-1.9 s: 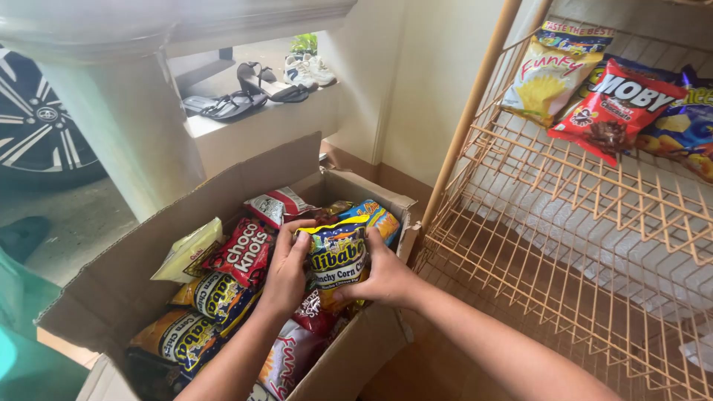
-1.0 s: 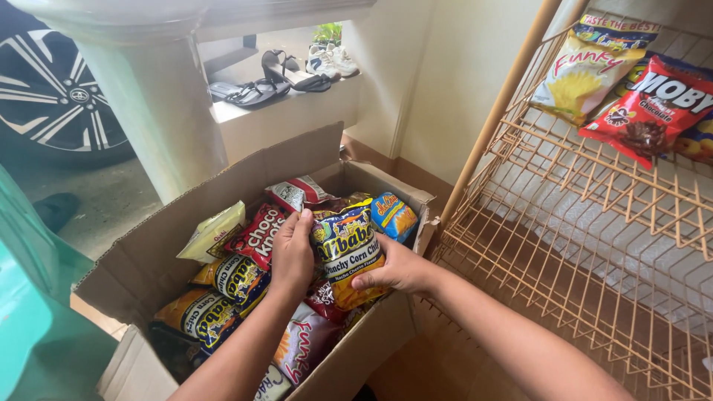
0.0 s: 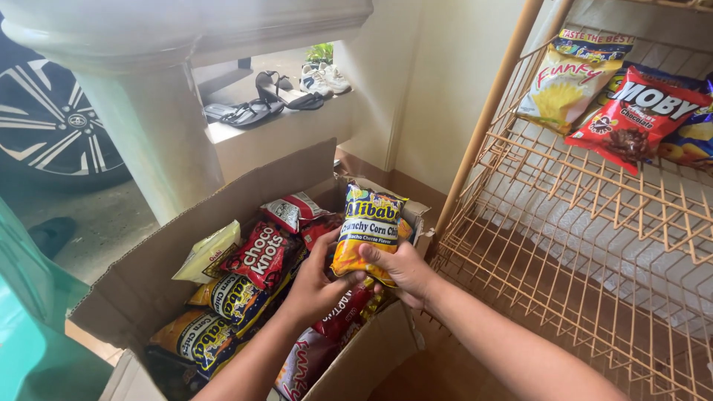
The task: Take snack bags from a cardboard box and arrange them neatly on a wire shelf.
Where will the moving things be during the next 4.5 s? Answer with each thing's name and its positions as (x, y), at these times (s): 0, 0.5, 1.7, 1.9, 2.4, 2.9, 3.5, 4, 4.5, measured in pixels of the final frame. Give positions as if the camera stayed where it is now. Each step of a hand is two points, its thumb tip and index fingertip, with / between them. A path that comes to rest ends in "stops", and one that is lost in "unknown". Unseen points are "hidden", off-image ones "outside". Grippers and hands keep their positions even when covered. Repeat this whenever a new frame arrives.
yellow and navy Alibaba corn chips bag: (369, 233) (354, 220) (339, 260) (342, 263) (368, 240) (598, 179) outside outside outside
left hand: (364, 276)/(347, 231) (345, 248)/(337, 223) (319, 227)/(329, 220) (323, 229)/(331, 220) (358, 265)/(349, 237) (513, 195)/(515, 147) (694, 162)/outside (667, 199)/(694, 171) (630, 168)/(631, 146)
right hand: (364, 246)/(355, 245) (352, 288)/(373, 208) (362, 289)/(381, 218) (353, 278)/(360, 245) (381, 251)/(384, 225) (555, 219)/(591, 177) outside outside outside/(704, 167)

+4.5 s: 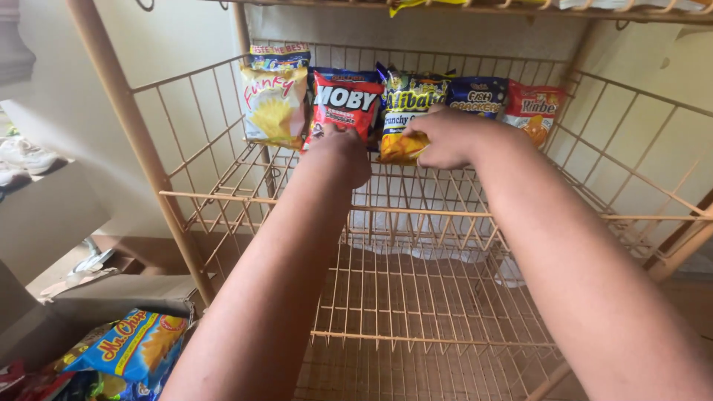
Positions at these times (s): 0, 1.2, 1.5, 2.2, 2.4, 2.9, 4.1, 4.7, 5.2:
yellow and navy Alibaba corn chips bag: (410, 117) (416, 113) (417, 112) (415, 110) (412, 112) (416, 102) stops
blue Mr. Chips bag: (131, 343) (131, 343) (131, 343) (131, 343) (131, 343) (131, 343) (47, 376) outside (69, 394)
left hand: (352, 158)/(349, 136) (356, 164)/(358, 156) (357, 165)/(358, 159) (362, 160)/(365, 148) (368, 153)/(370, 138) (287, 255)/(289, 253) outside outside outside
right hand: (422, 165)/(406, 137) (413, 180)/(409, 136) (412, 184)/(413, 135) (419, 157)/(407, 116) (416, 158)/(406, 117) (308, 145)/(305, 143) (73, 389)/(51, 355) outside/(24, 384) (57, 370)/(49, 369)

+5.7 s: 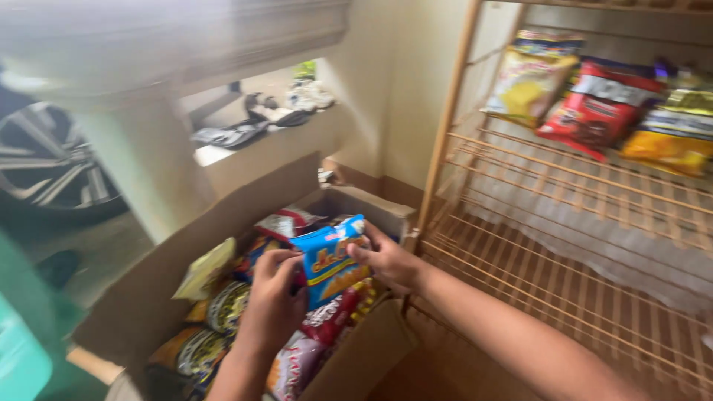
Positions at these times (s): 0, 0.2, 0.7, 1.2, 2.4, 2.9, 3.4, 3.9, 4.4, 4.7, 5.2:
blue Mr. Chips bag: (332, 261) (347, 264) (534, 179) (657, 155) outside outside outside outside outside stops
red Choco Knots bag: (292, 271) (307, 284) (529, 134) (605, 141) hidden hidden hidden hidden hidden hidden hidden
left hand: (304, 292)/(306, 262) (326, 291)/(320, 253) (519, 221)/(488, 154) (667, 166)/(628, 97) (697, 134)/(703, 122) outside (698, 149)/(686, 139) (707, 134)/(704, 124) outside outside/(712, 106) (711, 120)/(703, 118)
right hand: (351, 247)/(338, 224) (367, 253)/(354, 224) (578, 196)/(615, 108) (707, 152)/outside outside outside outside outside outside outside outside

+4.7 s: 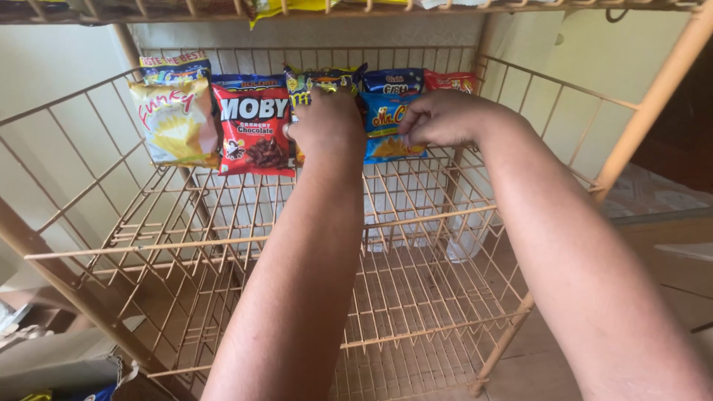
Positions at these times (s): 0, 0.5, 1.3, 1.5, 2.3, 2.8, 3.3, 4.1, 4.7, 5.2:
blue Mr. Chips bag: (392, 126) (392, 124) hidden hidden hidden hidden hidden hidden (395, 111) (395, 111)
red and white Chippy bag: outside outside outside outside outside outside outside outside outside (320, 151)
left hand: (347, 109)/(340, 96) (342, 110)/(340, 109) (325, 266)/(332, 240) (84, 400)/(65, 382) outside outside outside outside outside (316, 195)/(275, 149)
right hand: (404, 143)/(402, 134) (407, 143)/(407, 142) (301, 144)/(310, 135) (152, 304)/(146, 286) outside outside outside outside outside/(56, 357) (350, 164)/(350, 135)

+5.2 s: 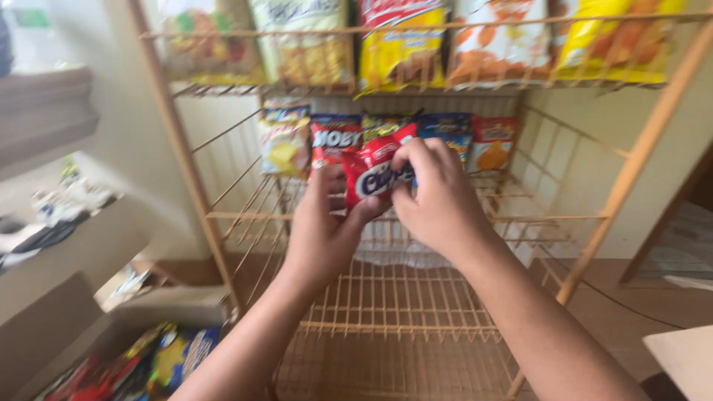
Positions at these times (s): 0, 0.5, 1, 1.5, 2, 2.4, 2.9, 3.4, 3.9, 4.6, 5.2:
red and white Chippy bag: (379, 173) (488, 159) (490, 160) (487, 154) (483, 150) (483, 148) (482, 149) (483, 151) (493, 146) hidden hidden
left hand: (373, 202)/(349, 171) (462, 171)/(462, 153) (440, 182)/(440, 154) (442, 183)/(443, 156) (443, 184)/(448, 152) (444, 182)/(448, 149) (443, 182)/(447, 156) (442, 180)/(448, 160) (449, 177)/(453, 160) (247, 344)/(247, 331) outside/(77, 381)
right hand: (398, 184)/(399, 164) (522, 145)/(522, 136) (500, 171)/(501, 157) (491, 180)/(470, 160) (495, 175)/(476, 147) (496, 173)/(477, 146) (497, 168)/(483, 148) (500, 172)/(480, 147) (507, 175)/(484, 136) (267, 283)/(256, 283) (143, 376)/(106, 359)

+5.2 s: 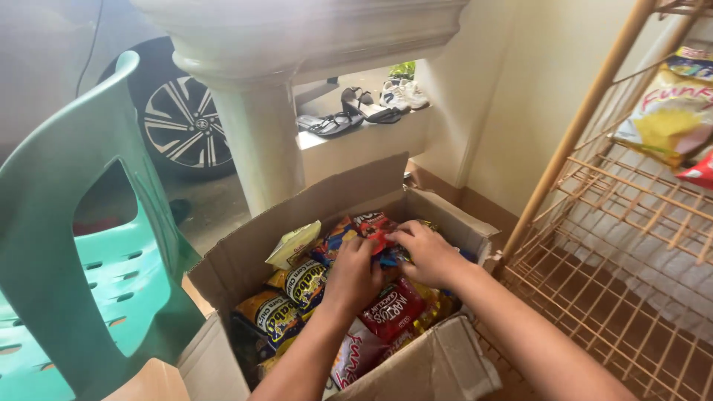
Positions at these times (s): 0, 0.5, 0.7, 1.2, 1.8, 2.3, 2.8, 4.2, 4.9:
pale yellow Oishi snack bag: (294, 244) (326, 230) (361, 225) (391, 258) (395, 262) (445, 276) outside outside outside
left hand: (376, 264)/(374, 240) (320, 244)/(307, 223) (360, 232)/(347, 216) (375, 240)/(376, 238) (385, 241)/(382, 238) (416, 262)/(415, 241) outside outside outside
right hand: (403, 265)/(390, 236) (371, 257)/(367, 222) (366, 259)/(379, 199) (399, 274)/(392, 261) (402, 274)/(404, 244) (462, 285)/(476, 267) outside outside outside

